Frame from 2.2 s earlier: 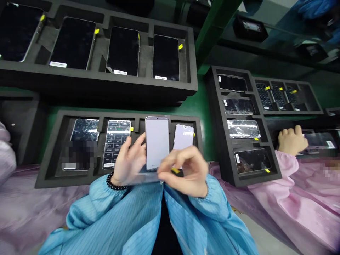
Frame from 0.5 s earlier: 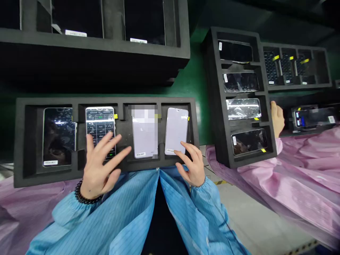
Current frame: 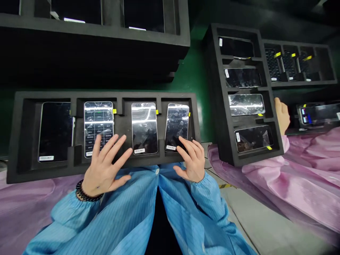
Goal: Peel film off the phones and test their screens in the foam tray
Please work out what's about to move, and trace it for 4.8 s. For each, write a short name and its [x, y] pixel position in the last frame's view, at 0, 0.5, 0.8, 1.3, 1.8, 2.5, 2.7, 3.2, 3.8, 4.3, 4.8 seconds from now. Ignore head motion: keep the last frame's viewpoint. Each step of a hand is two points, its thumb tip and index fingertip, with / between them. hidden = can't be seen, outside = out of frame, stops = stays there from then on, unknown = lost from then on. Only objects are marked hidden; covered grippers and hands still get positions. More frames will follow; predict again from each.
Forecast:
left hand: [131, 175]/[131, 152] [133, 173]/[137, 153] [132, 176]/[129, 155] [133, 178]/[135, 153] [131, 178]/[133, 153] [133, 173]/[139, 152] [133, 174]/[140, 150] [130, 157]/[140, 137] [149, 137]/[151, 129] [141, 137]/[148, 121] [66, 117]/[43, 100]
right hand: [174, 167]/[173, 146] [170, 164]/[168, 145] [173, 167]/[179, 144] [172, 165]/[175, 144] [173, 168]/[175, 144] [173, 168]/[171, 146] [173, 167]/[171, 146] [183, 152]/[182, 138] [183, 135]/[182, 125] [181, 135]/[185, 119] [181, 145]/[185, 128]

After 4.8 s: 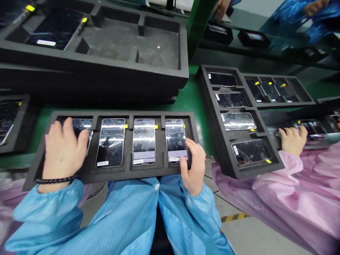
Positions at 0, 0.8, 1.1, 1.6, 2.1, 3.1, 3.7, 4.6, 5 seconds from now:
black foam tray: [122, 147] [144, 146] [139, 145] stops
left hand: [88, 131]/[73, 118] [84, 157]/[59, 143] [110, 150]/[77, 133] [104, 146]/[82, 126] [104, 146]/[82, 126] [103, 147]/[80, 126] [69, 171]/[63, 146] [71, 170]/[84, 149] [73, 159]/[84, 143]
right hand: [183, 156]/[185, 140] [145, 147]/[141, 141] [142, 146]/[142, 138] [140, 148]/[137, 142] [141, 147]/[137, 140] [141, 147]/[135, 141] [145, 147]/[136, 139] [136, 135]/[127, 130] [139, 135]/[128, 134]

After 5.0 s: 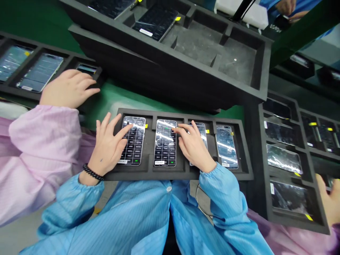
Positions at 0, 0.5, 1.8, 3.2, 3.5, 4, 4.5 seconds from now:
smartphone: [166, 143] [166, 143] [166, 143] [166, 143] [166, 143] [172, 143] [174, 144]
clear film with yellow tab: [166, 143] [166, 143] [166, 143] [166, 143] [166, 143] [172, 143] [174, 144]
left hand: [124, 138]/[132, 125] [112, 147]/[122, 127] [111, 182]/[116, 161] [110, 182]/[112, 161] [110, 183]/[112, 160] [173, 165]/[169, 138] [174, 142]/[175, 135]
right hand: [181, 137]/[170, 132] [183, 150]/[172, 146] [160, 188]/[154, 164] [159, 189]/[155, 163] [162, 185]/[157, 160] [190, 155]/[190, 141] [205, 168]/[206, 155]

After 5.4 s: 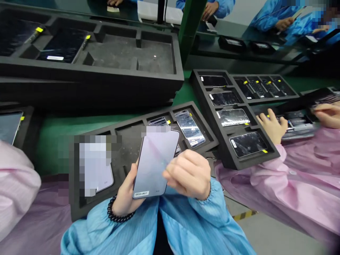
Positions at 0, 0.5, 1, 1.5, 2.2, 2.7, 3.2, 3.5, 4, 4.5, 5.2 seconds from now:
smartphone: [148, 159] [156, 169] [163, 164] [157, 171] [155, 172] [154, 174] [153, 171] [153, 169] [150, 166] [147, 163] [138, 146]
clear film with yellow tab: [155, 164] [147, 185] [160, 169] [137, 132] [122, 131] [123, 134] [118, 133] [151, 170] [141, 171] [147, 163] [138, 146]
right hand: [164, 169]/[168, 176] [166, 210]/[170, 201] [163, 168]/[167, 171] [178, 138]/[161, 133] [168, 132]/[154, 131] [162, 134]/[151, 133] [159, 135]/[150, 133] [170, 130]/[165, 147] outside/[132, 225] [168, 202]/[158, 177] [186, 140]/[183, 133]

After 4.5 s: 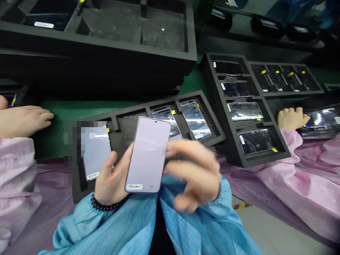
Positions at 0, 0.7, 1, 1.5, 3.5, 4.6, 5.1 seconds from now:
smartphone: [149, 155] [140, 136] stops
smartphone: [96, 151] [97, 147] [94, 151] [110, 164] [160, 171] [157, 164] [98, 151]
clear film with yellow tab: [149, 155] [140, 136] stops
clear film with yellow tab: [96, 151] [97, 147] [94, 151] [110, 164] [123, 150] [141, 150] [98, 151]
left hand: [114, 144]/[141, 134] [124, 142]/[105, 124] [103, 144]/[84, 127] [82, 135]/[121, 132] [148, 146]/[170, 143] [118, 138]/[153, 136] [75, 146]/[94, 133]
right hand: [171, 202]/[161, 173] [192, 133]/[189, 125] [191, 133]/[188, 126] [184, 134]/[179, 129] [178, 129]/[163, 133] [187, 112]/[172, 119] [186, 146]/[178, 146]

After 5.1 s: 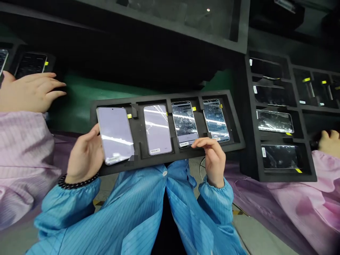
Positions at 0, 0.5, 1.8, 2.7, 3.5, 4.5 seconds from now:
right hand: [206, 148]/[197, 146] [163, 161]/[154, 153] [157, 164]/[151, 145] [157, 164]/[151, 145] [156, 163]/[150, 148] [168, 144]/[160, 135]

